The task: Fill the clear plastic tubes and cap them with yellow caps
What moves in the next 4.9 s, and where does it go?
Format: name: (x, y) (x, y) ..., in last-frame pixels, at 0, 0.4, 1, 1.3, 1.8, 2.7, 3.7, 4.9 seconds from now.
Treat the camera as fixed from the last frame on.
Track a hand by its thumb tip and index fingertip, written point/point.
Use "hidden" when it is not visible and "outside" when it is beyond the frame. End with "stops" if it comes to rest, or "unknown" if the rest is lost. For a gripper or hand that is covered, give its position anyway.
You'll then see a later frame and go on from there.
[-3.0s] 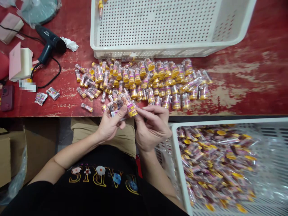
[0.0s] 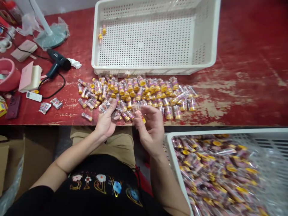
clear tube with yellow cap: (140, 116) (138, 119) (134, 113) (140, 110) (138, 113) (142, 81) hidden hidden
clear tube with yellow cap: (100, 40) (100, 40) (100, 40) (100, 40) (100, 40) (100, 40) (99, 44) (129, 102)
bunch of printed plastic sleeves: (106, 107) (111, 108) (120, 103) (129, 107) (122, 109) (103, 107) (76, 98) (100, 108)
left hand: (120, 99)/(114, 105) (125, 104)/(119, 107) (136, 104)/(132, 103) (145, 107)/(140, 107) (136, 110)/(134, 105) (111, 101)/(111, 96) (83, 92)/(81, 95) (102, 95)/(101, 97)
right hand: (135, 120)/(139, 109) (135, 123)/(136, 113) (135, 123)/(136, 107) (146, 117)/(138, 109) (143, 119)/(147, 112) (144, 80)/(141, 78) (95, 36)/(97, 43) (127, 102)/(121, 96)

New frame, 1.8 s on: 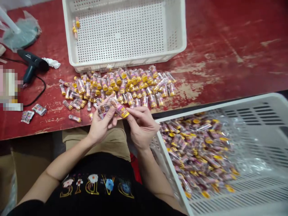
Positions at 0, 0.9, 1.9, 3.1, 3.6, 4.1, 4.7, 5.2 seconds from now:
clear tube with yellow cap: (121, 110) (122, 76) hidden hidden hidden hidden hidden hidden
clear tube with yellow cap: (75, 34) (75, 34) (75, 42) (109, 101) (110, 110) (101, 117) (102, 111) (104, 107)
bunch of printed plastic sleeves: (104, 109) (87, 108) (57, 104) (84, 110) (86, 112) (83, 112) (86, 116) (89, 113)
left hand: (117, 108)/(117, 102) (95, 101)/(94, 96) (64, 96)/(63, 99) (83, 97)/(84, 98) (91, 102)/(92, 100) (93, 103)/(93, 103) (99, 112)/(94, 101) (101, 108)/(98, 101)
right hand: (126, 115)/(128, 108) (124, 75)/(122, 73) (69, 34)/(73, 42) (107, 102)/(101, 96) (108, 115)/(110, 106) (110, 123)/(103, 118) (108, 116)/(107, 109) (110, 113)/(109, 106)

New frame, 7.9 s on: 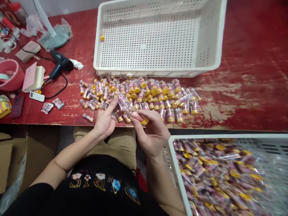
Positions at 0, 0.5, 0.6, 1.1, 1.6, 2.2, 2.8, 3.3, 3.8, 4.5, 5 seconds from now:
clear tube with yellow cap: (138, 117) (132, 116) (128, 114) (122, 114) (124, 111) (127, 89) hidden hidden hidden hidden hidden
clear tube with yellow cap: (103, 37) (103, 37) (103, 37) (103, 37) (103, 37) (103, 37) (97, 38) (104, 32) (112, 103) (111, 120) (114, 115)
bunch of printed plastic sleeves: (111, 108) (105, 109) (105, 110) (107, 116) (108, 115) (107, 111) (79, 119) (80, 95) (95, 102) (98, 108) (106, 105)
left hand: (118, 99)/(116, 99) (119, 103)/(117, 103) (121, 105)/(116, 104) (125, 116)/(119, 101) (126, 114)/(118, 100) (112, 102)/(113, 100) (83, 111)/(83, 108) (78, 88)/(83, 84) (103, 96)/(101, 98) (100, 99)/(101, 101) (102, 98)/(106, 103)
right hand: (133, 121)/(138, 113) (131, 122)/(136, 112) (131, 123)/(134, 111) (129, 119)/(131, 113) (129, 117)/(130, 113) (129, 94)/(129, 93) (97, 38)/(97, 28) (98, 46)/(101, 47) (106, 99)/(109, 105) (113, 121)/(116, 113) (116, 120)/(116, 113)

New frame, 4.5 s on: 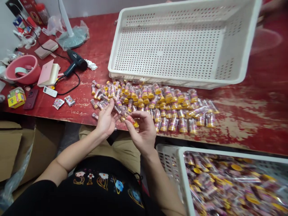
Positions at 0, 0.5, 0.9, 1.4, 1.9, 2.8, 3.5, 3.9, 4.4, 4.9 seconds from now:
clear tube with yellow cap: (130, 120) (135, 113) (135, 114) (138, 114) (140, 120) (130, 116) (130, 115) (132, 92) hidden hidden
bunch of printed plastic sleeves: (112, 108) (122, 106) (123, 106) (127, 111) (110, 107) (122, 110) (125, 112) (130, 94) hidden hidden
left hand: (116, 99)/(117, 101) (119, 98)/(121, 103) (127, 105)/(124, 105) (135, 114)/(129, 106) (108, 98)/(112, 98) (126, 110)/(126, 110) (129, 114)/(122, 101) (112, 107)/(112, 102) (91, 104)/(92, 104) (86, 99)/(86, 100)
right hand: (127, 122)/(131, 114) (130, 121)/(134, 114) (133, 126)/(137, 113) (138, 124)/(140, 114) (143, 127)/(143, 122) (131, 127)/(139, 119) (132, 124)/(134, 118) (136, 101)/(135, 98) (130, 64)/(127, 64) (116, 74)/(118, 73)

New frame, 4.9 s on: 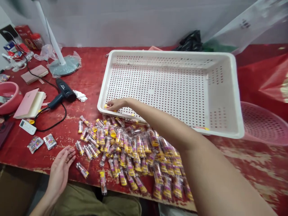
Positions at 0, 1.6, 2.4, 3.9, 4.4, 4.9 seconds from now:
clear tube with yellow cap: (108, 107) (116, 113) stops
stack of printed plastic sleeves: (35, 144) (36, 149) (27, 158) hidden hidden (47, 176)
single printed plastic sleeve: hidden hidden hidden (56, 198) (47, 191) (37, 184)
shallow white perforated tray: (167, 91) hidden (162, 87) stops
left hand: (67, 151)/(69, 147) (42, 151)/(37, 150) (33, 156)/(33, 156) unknown

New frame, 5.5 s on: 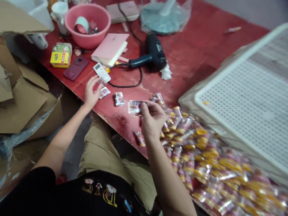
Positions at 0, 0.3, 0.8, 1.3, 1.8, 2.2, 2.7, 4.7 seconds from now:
clear tube with yellow cap: (208, 105) (208, 105) (208, 105) (219, 99) (250, 127) (220, 180) (212, 185) hidden
stack of printed plastic sleeves: (135, 107) (162, 139) (202, 157) (217, 145) (201, 140) (237, 184) (245, 187) (179, 133)
single printed plastic sleeve: (101, 82) (111, 79) stops
left hand: (108, 89)/(106, 83) (163, 135)/(169, 121) (212, 147)/(202, 149) (275, 155)/(212, 142) (241, 146)/(197, 139) outside/(220, 176) outside/(227, 181) (201, 139)/(181, 133)
right hand: (142, 104)/(142, 107) (182, 139)/(169, 133) (241, 178)/(225, 164) (268, 112)/(245, 112) outside outside outside unknown

